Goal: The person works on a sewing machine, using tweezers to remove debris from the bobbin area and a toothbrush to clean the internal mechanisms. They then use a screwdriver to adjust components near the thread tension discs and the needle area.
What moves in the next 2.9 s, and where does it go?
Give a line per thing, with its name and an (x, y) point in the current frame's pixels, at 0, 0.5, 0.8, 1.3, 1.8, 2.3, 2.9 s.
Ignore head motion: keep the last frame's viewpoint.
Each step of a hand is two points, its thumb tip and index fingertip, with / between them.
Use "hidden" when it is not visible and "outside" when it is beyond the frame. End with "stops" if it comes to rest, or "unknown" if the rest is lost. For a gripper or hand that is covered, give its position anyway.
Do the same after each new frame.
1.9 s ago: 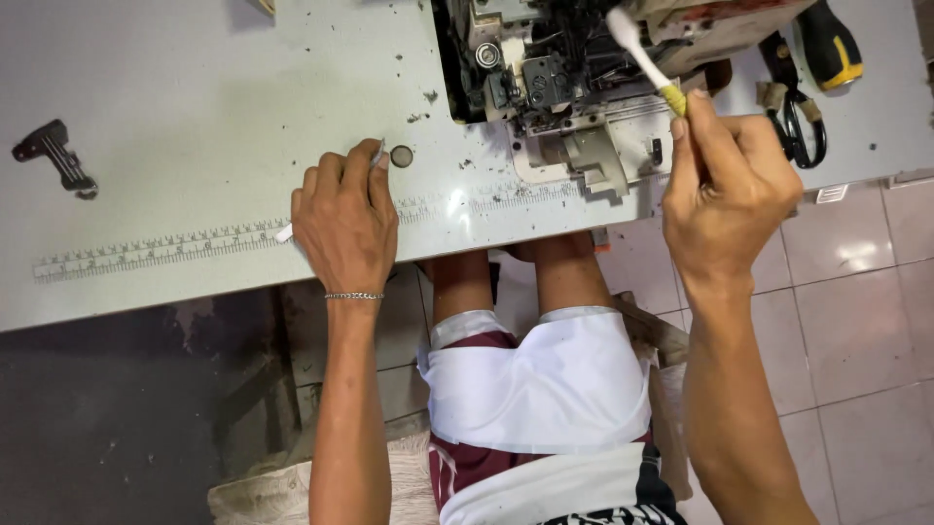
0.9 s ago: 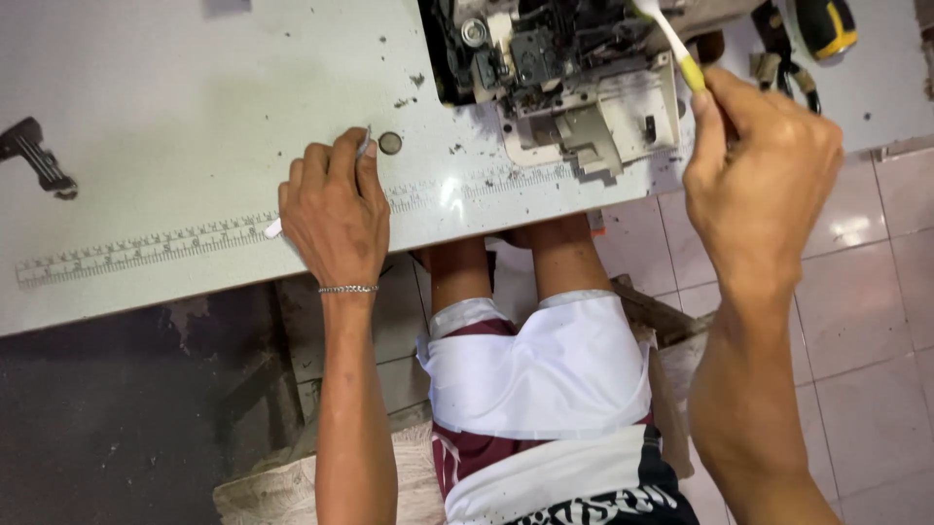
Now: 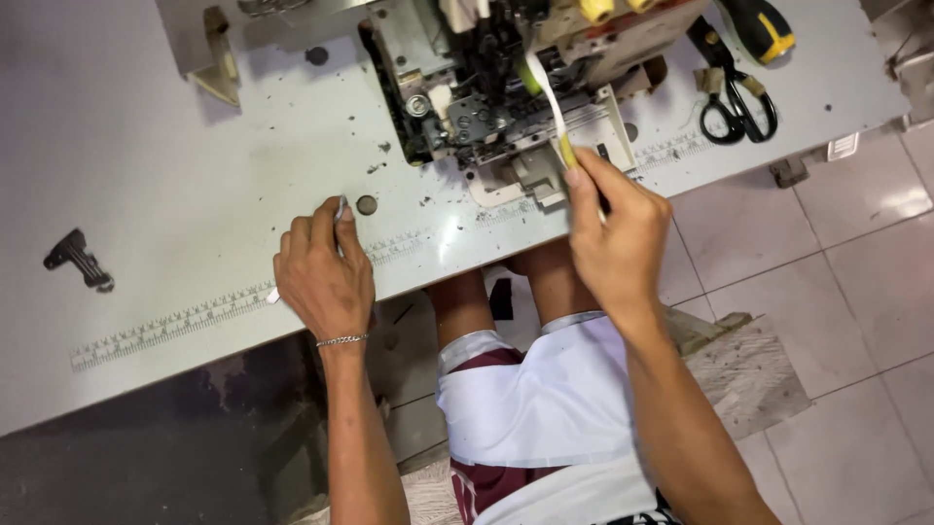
white and yellow toothbrush: (566, 152) (543, 174) (560, 159) (595, 160) (562, 144) (531, 134) (589, 112)
right hand: (567, 174)/(561, 154) (552, 187)/(548, 163) (565, 178)/(559, 152) (605, 179)/(602, 144) (577, 189)/(572, 138) (539, 162)/(531, 128) (600, 148)/(586, 107)

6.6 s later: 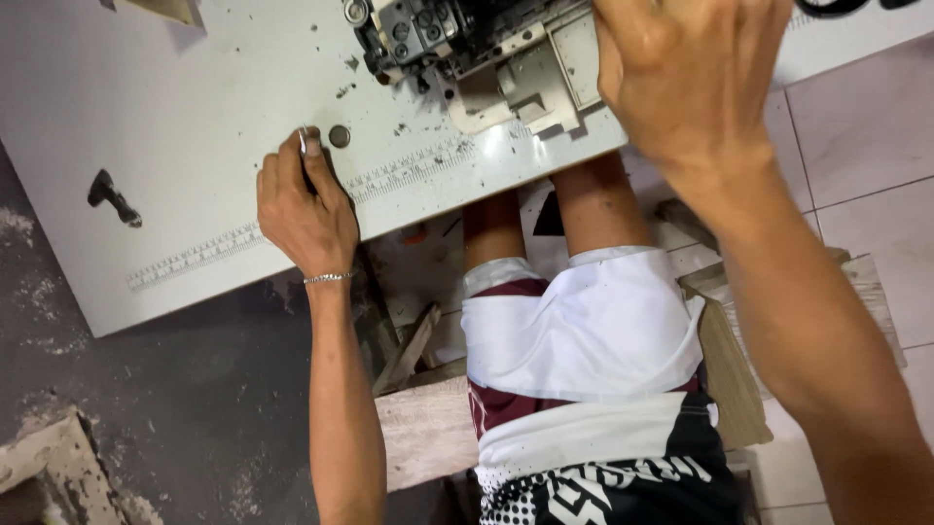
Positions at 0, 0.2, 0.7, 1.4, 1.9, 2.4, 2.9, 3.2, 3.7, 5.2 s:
white and yellow toothbrush: hidden (572, 26) (553, 23) outside (587, 70) outside (575, 56) (550, 60) (547, 36) outside
metal tweezers: (304, 143) (304, 142) (306, 144) (307, 140) (309, 146) (308, 142) (309, 144) (307, 143) (309, 143) (376, 200)
left hand: (306, 142)/(303, 134) (308, 141)/(302, 133) (308, 142)/(307, 132) (312, 143)/(312, 134) (313, 143)/(313, 132) (309, 144)/(308, 134) (311, 147)/(307, 134) (309, 143)/(306, 134) (315, 142)/(321, 131) (397, 180)/(413, 181)

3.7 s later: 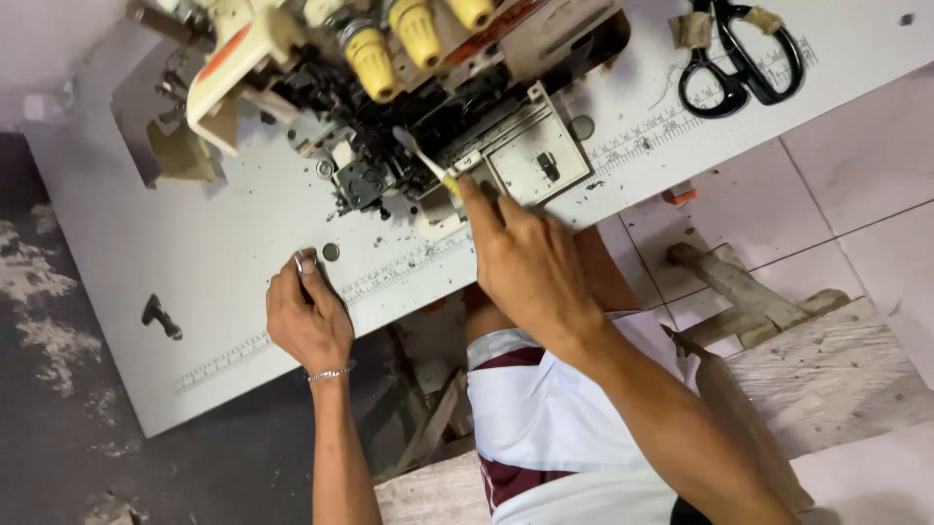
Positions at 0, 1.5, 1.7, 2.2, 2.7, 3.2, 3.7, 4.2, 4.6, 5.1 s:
white and yellow toothbrush: (451, 184) outside outside outside (789, 40) stops
metal tweezers: (299, 264) (334, 320) (416, 314) (485, 311) (449, 216) (419, 136) (423, 151) (420, 158) (433, 162) (414, 149)
left hand: (303, 264)/(309, 253) (349, 303)/(366, 299) (403, 293)/(418, 281) (467, 284)/(481, 281) (320, 250)/(341, 238) (345, 248)/(345, 236) (348, 247)/(350, 237) (353, 245)/(355, 235) stops
right hand: (482, 219)/(459, 183) (760, 10)/outside (755, 6)/outside (707, 20)/(723, 14) (534, 207)/(493, 184) (460, 166)/(435, 122) (467, 178)/(438, 138) (454, 202)/(434, 145) (469, 207)/(442, 159) (463, 191)/(426, 148)

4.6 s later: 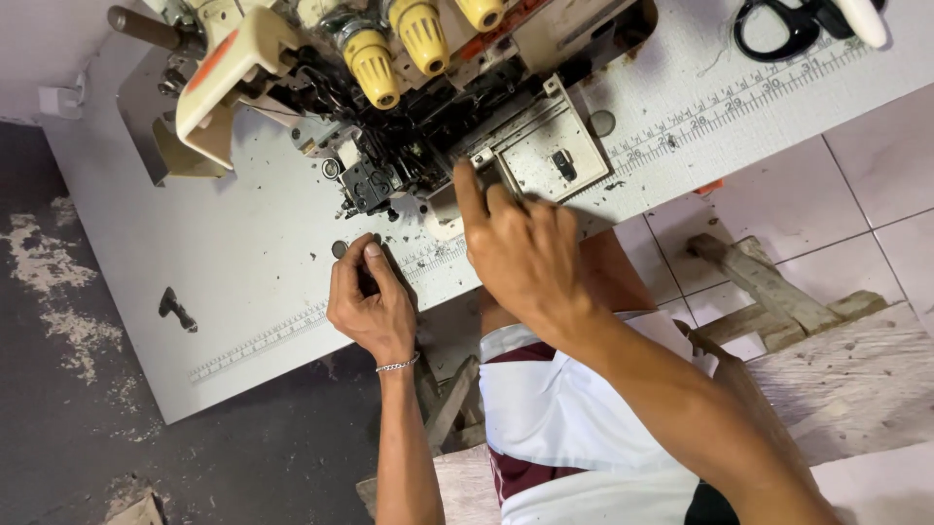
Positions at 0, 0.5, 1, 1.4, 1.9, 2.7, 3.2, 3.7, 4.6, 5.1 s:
metal tweezers: (445, 165) (425, 152) (415, 129) (437, 189) (436, 157) (426, 162) (424, 152) (430, 168) (430, 182) (433, 169)
right hand: (483, 211)/(455, 162) (476, 195)/(437, 151) (459, 174)/(432, 131) (468, 223)/(446, 179) (479, 197)/(447, 156) (442, 209)/(438, 146) (442, 195)/(438, 143) (470, 206)/(444, 158) (463, 221)/(447, 174) (468, 226)/(448, 166)

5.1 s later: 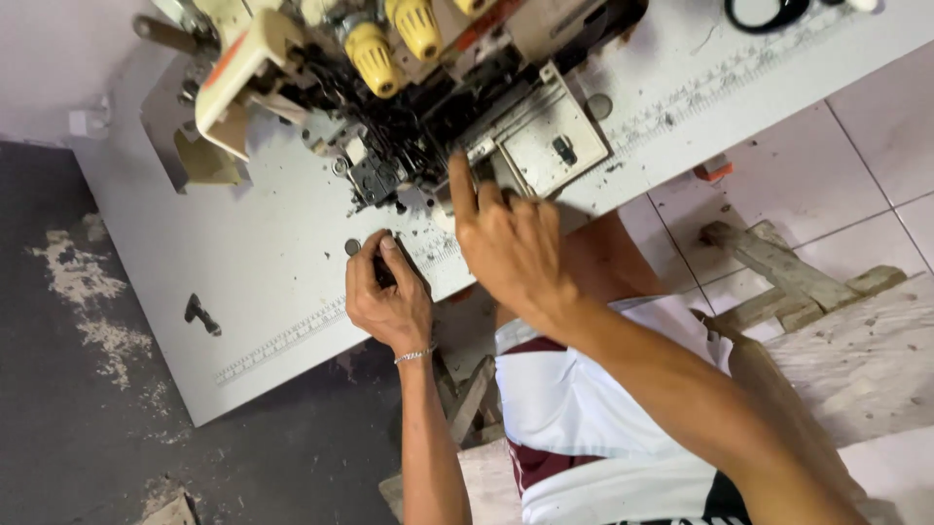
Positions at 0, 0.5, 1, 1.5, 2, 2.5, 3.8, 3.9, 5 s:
left hand: (384, 236)/(384, 231) (386, 236)/(387, 231) (389, 235)/(390, 230) (394, 233)/(390, 231) (395, 230)/(395, 240) (392, 236)/(394, 253) (401, 244)/(395, 288) (400, 240)/(398, 282) (399, 226)/(402, 247)
right hand: (476, 211)/(455, 152) (463, 199)/(451, 163) (456, 175)/(450, 166) (446, 164)/(439, 160) (451, 171)/(444, 168) (449, 177)/(442, 179) (448, 198)/(463, 195) (475, 177)/(469, 183) (431, 204)/(448, 198)

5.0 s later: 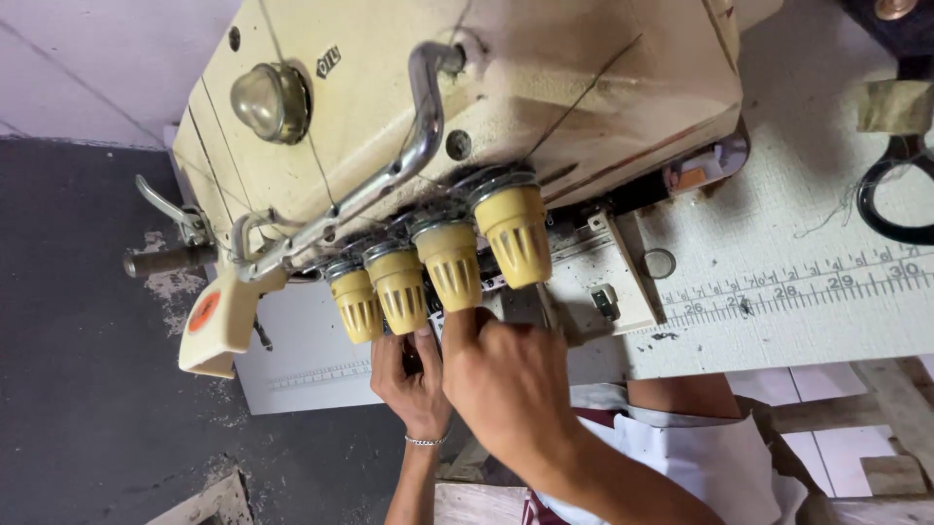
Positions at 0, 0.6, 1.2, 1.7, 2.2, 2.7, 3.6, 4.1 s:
metal tweezers: hidden (476, 302) hidden hidden hidden (507, 299) (539, 317) (489, 314)
left hand: (417, 328)/(421, 343) (417, 328)/(418, 330) (423, 331)/(400, 315) (423, 332)/(421, 334) (428, 331)/(418, 326) (420, 359)/(412, 359) (407, 335)/(412, 322) (408, 343)/(403, 337)
right hand: (446, 329)/(466, 322) (486, 318)/(492, 304) (491, 333)/(497, 342) (511, 340)/(496, 349) (468, 329)/(476, 335) (509, 325)/(510, 315) (545, 343)/(552, 306) (491, 333)/(502, 312)

